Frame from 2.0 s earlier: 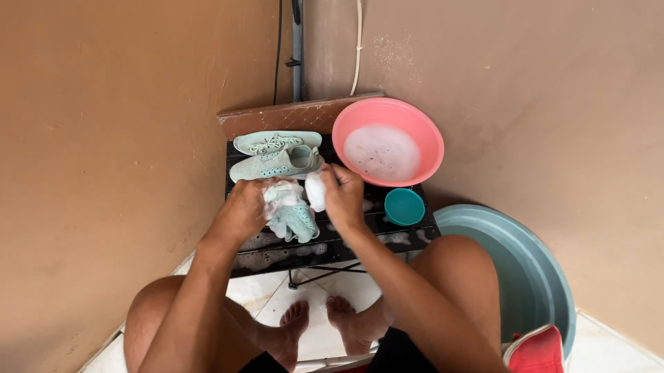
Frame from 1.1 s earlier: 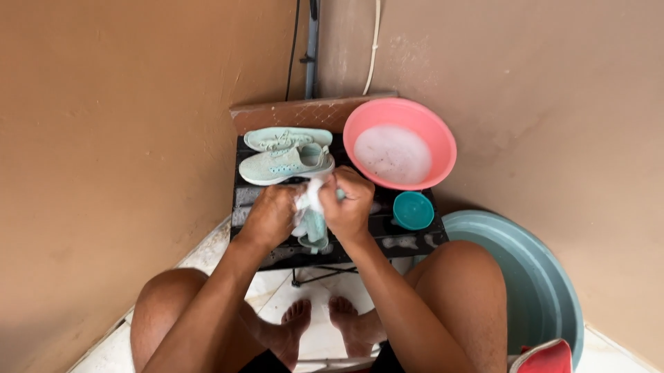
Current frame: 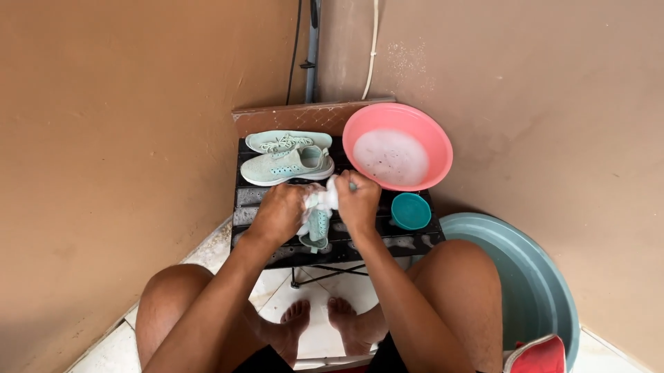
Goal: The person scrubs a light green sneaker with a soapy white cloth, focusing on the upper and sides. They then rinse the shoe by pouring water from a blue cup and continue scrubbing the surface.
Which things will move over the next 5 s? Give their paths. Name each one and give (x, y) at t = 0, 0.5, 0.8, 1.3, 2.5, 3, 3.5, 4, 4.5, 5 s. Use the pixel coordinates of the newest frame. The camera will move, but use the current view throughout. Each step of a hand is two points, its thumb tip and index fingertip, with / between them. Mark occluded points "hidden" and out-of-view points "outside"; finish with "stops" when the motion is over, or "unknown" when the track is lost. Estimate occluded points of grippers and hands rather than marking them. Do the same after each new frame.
soapy light green sneaker: (314, 217) (312, 219) (310, 217) (300, 212) (296, 213) (295, 216) (297, 214) (299, 216) (297, 212) (303, 216)
foamy white scrubber: (333, 192) (316, 201) (322, 198) (325, 199) (330, 202) (321, 209) (330, 200) (323, 207) (329, 195) (327, 209)
left hand: (306, 207)/(312, 202) (304, 208)/(306, 208) (302, 208)/(307, 204) (296, 203)/(308, 194) (297, 200)/(297, 195) (294, 202)/(295, 198) (295, 203)/(298, 197) (294, 203)/(298, 197) (290, 198)/(293, 192) (298, 203)/(303, 196)
right hand: (343, 174)/(344, 196) (318, 185)/(334, 211) (328, 178)/(337, 207) (331, 187)/(326, 197) (336, 183)/(328, 196) (326, 193)/(318, 212) (337, 181)/(331, 190) (325, 190)/(316, 207) (342, 177)/(329, 188) (333, 193)/(321, 210)

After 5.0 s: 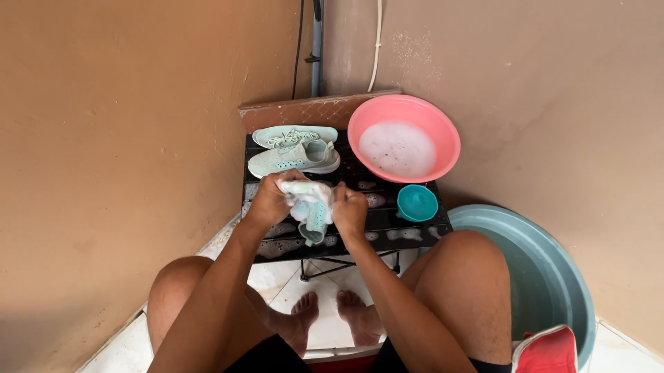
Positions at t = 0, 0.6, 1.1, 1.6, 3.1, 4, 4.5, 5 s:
soapy light green sneaker: (309, 206) (306, 205) (306, 206) (305, 205) (323, 210) (324, 212) (323, 215) (327, 209)
foamy white scrubber: (334, 200) (340, 192) (337, 197) (334, 191) (335, 183) (337, 185) (328, 190) (340, 183)
left hand: (305, 193)/(310, 186) (305, 193)/(309, 185) (306, 196)/(306, 188) (302, 190)/(302, 184) (316, 207)/(327, 193) (313, 206)/(331, 195) (306, 211)/(320, 203) (320, 205)/(329, 196)
right hand: (339, 183)/(328, 201) (349, 175)/(341, 176) (348, 182)/(342, 193) (345, 175)/(333, 185) (337, 168)/(341, 191) (342, 170)/(345, 190) (327, 179)/(331, 197) (350, 167)/(353, 190)

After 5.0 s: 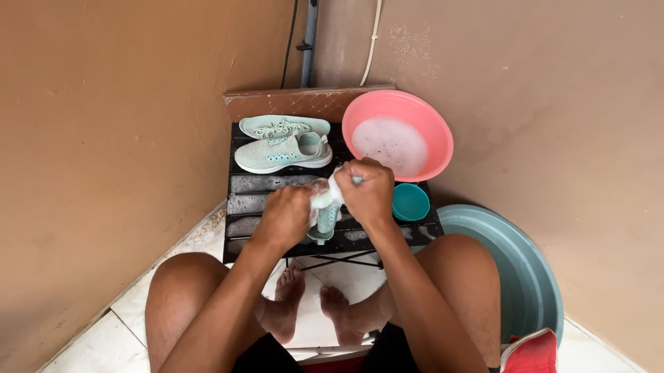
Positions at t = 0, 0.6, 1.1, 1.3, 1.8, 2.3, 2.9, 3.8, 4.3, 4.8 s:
soapy light green sneaker: (322, 210) (322, 211) (316, 214) (316, 213) (316, 213) (300, 206) (292, 204) (293, 203) (303, 208) (296, 211)
foamy white scrubber: (338, 184) (340, 185) (333, 197) (332, 192) (335, 193) (325, 197) (315, 195) (318, 191) (324, 190) (308, 199)
left hand: (314, 206)/(323, 196) (313, 209)/(320, 206) (309, 210)/(322, 204) (304, 211)/(320, 202) (307, 210)/(325, 199) (292, 194)/(309, 180) (276, 190)/(296, 185) (279, 194)/(294, 184) (288, 208)/(308, 192) (283, 208)/(304, 190)
right hand: (349, 168)/(351, 192) (345, 171)/(348, 193) (336, 183)/(341, 207) (337, 179)/(334, 202) (340, 177)/(340, 197) (330, 180)/(326, 200) (320, 183)/(317, 199) (317, 183)/(319, 197) (322, 179)/(325, 202) (310, 182)/(322, 209)

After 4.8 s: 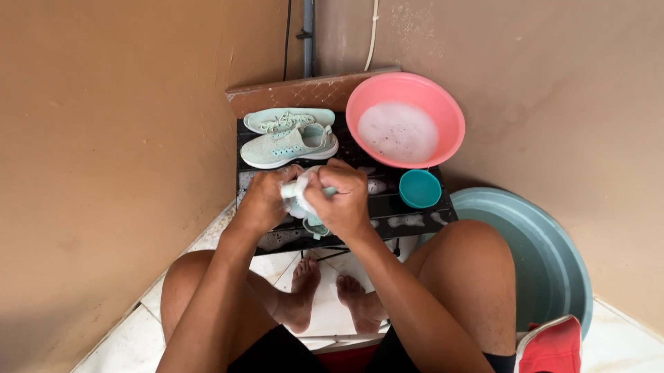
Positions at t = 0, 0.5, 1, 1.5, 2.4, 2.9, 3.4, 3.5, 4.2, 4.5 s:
foamy white scrubber: (308, 192) (323, 195) (322, 192) (321, 195) (325, 194) stops
right hand: (309, 174)/(323, 200) (328, 181)/(324, 195) (325, 173)/(322, 192) (323, 175)/(328, 198) (337, 170)/(328, 191) (333, 171)/(330, 197) (331, 167)/(323, 190) (326, 166)/(330, 194) (330, 166)/(326, 190) (333, 165)/(328, 191)

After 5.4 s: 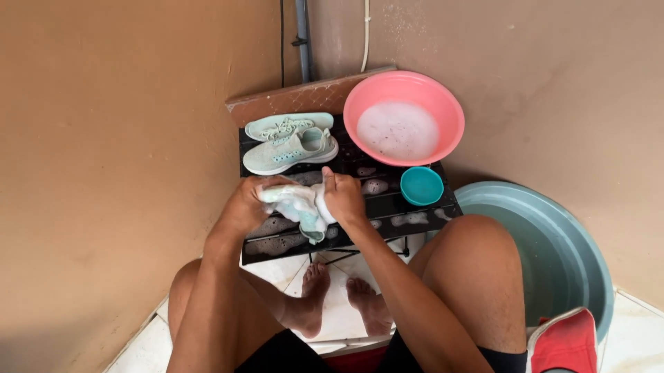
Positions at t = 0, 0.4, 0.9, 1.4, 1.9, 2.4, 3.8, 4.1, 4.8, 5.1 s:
soapy light green sneaker: (296, 206) (297, 207) (312, 199) (294, 202) (291, 205) (293, 208) (295, 204) (292, 205) (285, 203) (291, 204)
foamy white scrubber: (324, 202) (321, 194) (336, 189) (324, 202) (310, 196) (315, 205) (319, 201) (316, 202) (352, 187) (337, 198)
left hand: (282, 198)/(299, 186) (280, 202)/(300, 185) (321, 205)/(305, 172) (264, 168)/(281, 183) (249, 178)/(268, 189) (254, 179)/(274, 189) (256, 172)/(278, 184) (244, 174)/(272, 182) (222, 175)/(256, 176) (233, 170)/(260, 178)
right hand: (328, 167)/(325, 195) (334, 159)/(330, 189) (349, 161)/(340, 187) (339, 187)/(335, 207) (324, 176)/(321, 201) (327, 190)/(322, 211) (335, 190)/(322, 197) (330, 184)/(324, 200) (369, 173)/(364, 174) (349, 177)/(339, 190)

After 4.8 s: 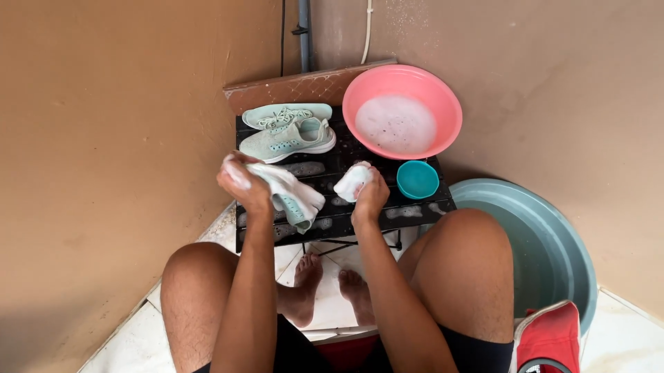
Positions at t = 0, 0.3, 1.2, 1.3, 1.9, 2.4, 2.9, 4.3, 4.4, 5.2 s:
soapy light green sneaker: (287, 194) (293, 195) (322, 201) (323, 196) (329, 192) (335, 198) (334, 194) (301, 183) stops
foamy white scrubber: (353, 181) (338, 192) (335, 182) (346, 183) (357, 171) (349, 173) (357, 164) (329, 200) (323, 196) (334, 195)
left hand: (225, 163)/(259, 165) (236, 158)/(262, 167) (283, 164)/(307, 169) (303, 148)/(309, 163) (342, 180)/(336, 163) (341, 184)/(342, 170) (345, 178)/(334, 163) (255, 158)/(272, 173) (259, 157)/(272, 175) (264, 160)/(277, 174)
right hand: (371, 168)/(365, 169) (350, 171)/(340, 184) (352, 160)/(343, 185) (365, 161)/(348, 175) (368, 147)/(363, 170) (353, 149)/(365, 178) (362, 141)/(363, 163) (340, 186)/(335, 205) (335, 182)/(332, 201) (343, 182)/(340, 195)

